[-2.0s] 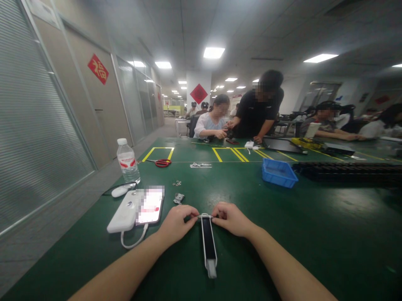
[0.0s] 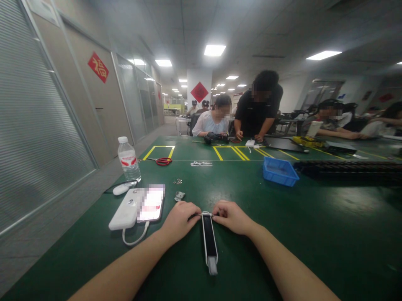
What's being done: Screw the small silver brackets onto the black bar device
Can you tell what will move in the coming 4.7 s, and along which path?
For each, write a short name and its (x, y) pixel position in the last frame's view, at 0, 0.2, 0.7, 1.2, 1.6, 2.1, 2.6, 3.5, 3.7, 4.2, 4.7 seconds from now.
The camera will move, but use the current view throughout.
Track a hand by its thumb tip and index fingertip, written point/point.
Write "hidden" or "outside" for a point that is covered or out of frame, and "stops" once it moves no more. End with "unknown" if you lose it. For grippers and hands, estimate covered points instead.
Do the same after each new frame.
left hand: (200, 217)/(201, 218) (199, 218)/(202, 218) (198, 220)/(202, 218) (198, 220)/(202, 216) (194, 220)/(198, 206) (181, 216)/(188, 214) unknown
right hand: (215, 219)/(214, 218) (215, 219)/(214, 218) (215, 219)/(214, 218) (215, 219)/(214, 218) (215, 219)/(214, 218) (215, 219)/(215, 218) (215, 219)/(215, 218) (214, 219)/(214, 218) (215, 218)/(213, 217) (212, 214)/(209, 211) (210, 216)/(209, 217)

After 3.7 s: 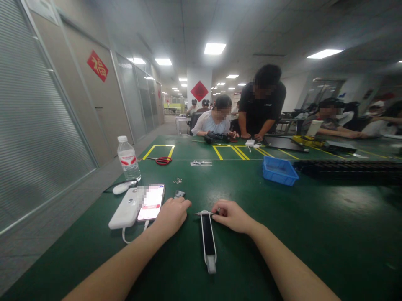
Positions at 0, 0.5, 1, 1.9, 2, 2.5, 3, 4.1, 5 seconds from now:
black bar device with white frame: (209, 238) (209, 239) (209, 239) (209, 239) (209, 239) (208, 238) (208, 239) (201, 228) (201, 227)
left hand: (184, 209)/(190, 209) (202, 211)/(202, 211) (206, 214)/(204, 213) (195, 213)/(198, 210) (194, 213)/(197, 210) (193, 216)/(197, 214) (198, 216)/(199, 217) (190, 208)/(191, 209) (191, 208)/(192, 209)
right hand: (214, 217)/(213, 216) (211, 213)/(209, 210) (209, 215)/(208, 216) (223, 213)/(226, 215) (225, 213)/(229, 215) (219, 216)/(221, 214) (219, 216)/(218, 215) (213, 225)/(211, 221) (215, 227)/(215, 227)

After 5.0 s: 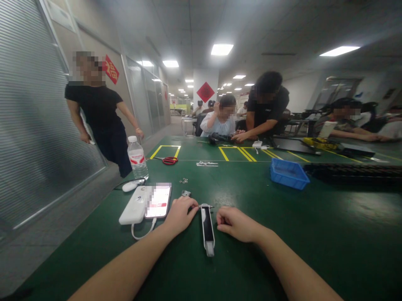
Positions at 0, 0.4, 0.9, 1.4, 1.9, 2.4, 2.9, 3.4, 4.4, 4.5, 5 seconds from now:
black bar device with white frame: (207, 227) (208, 227) (209, 229) (212, 231) (214, 233) stops
left hand: (197, 208)/(198, 209) (197, 208)/(198, 209) (198, 209)/(199, 210) (200, 211)/(200, 213) stops
right hand: (221, 228)/(221, 227) (224, 218)/(221, 217) (226, 209)/(223, 204) (223, 211)/(220, 206) (223, 210)/(220, 207) (222, 211)/(218, 208) (220, 212)/(218, 208) (220, 213)/(218, 209) (219, 213)/(217, 208) (219, 213)/(217, 208) (223, 215)/(215, 210)

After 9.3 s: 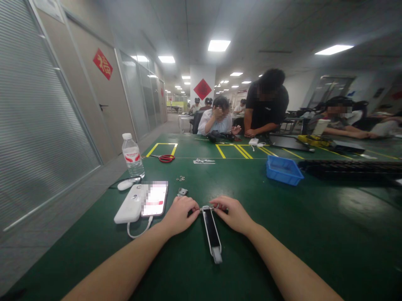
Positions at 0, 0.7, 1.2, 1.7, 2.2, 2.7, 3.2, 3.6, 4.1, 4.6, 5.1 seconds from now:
black bar device with white frame: (211, 231) (212, 233) (211, 232) (213, 232) (213, 232) (214, 232) (215, 230) (217, 226) stops
small silver bracket: hidden hidden hidden hidden hidden hidden (182, 196) hidden hidden hidden (187, 188)
left hand: (198, 211)/(198, 213) (199, 213)/(199, 214) (200, 214)/(199, 214) (201, 213)/(200, 213) (201, 213)/(201, 213) (199, 215)/(199, 210) (178, 198)/(185, 191) (184, 205)/(188, 203) (189, 204)/(189, 192) (188, 198)/(188, 193) (187, 191)/(191, 184)
right hand: (217, 210)/(210, 205) (215, 212)/(208, 208) (217, 212)/(208, 205) (217, 211)/(208, 207) (217, 212)/(208, 204) (218, 211)/(215, 209) (220, 210)/(219, 212) (222, 206)/(221, 209) stops

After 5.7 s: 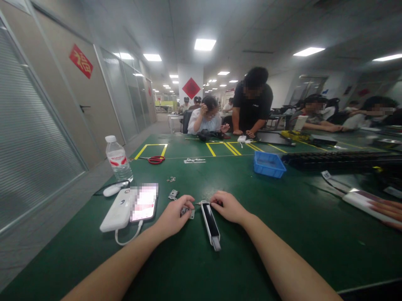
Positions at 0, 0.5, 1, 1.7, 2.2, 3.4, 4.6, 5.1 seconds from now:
left hand: (189, 212)/(195, 203) (191, 212)/(197, 206) (198, 220)/(195, 210) (193, 216)/(194, 206) (192, 215)/(194, 208) (194, 215)/(195, 211) (182, 203)/(181, 198) (183, 204)/(187, 193)

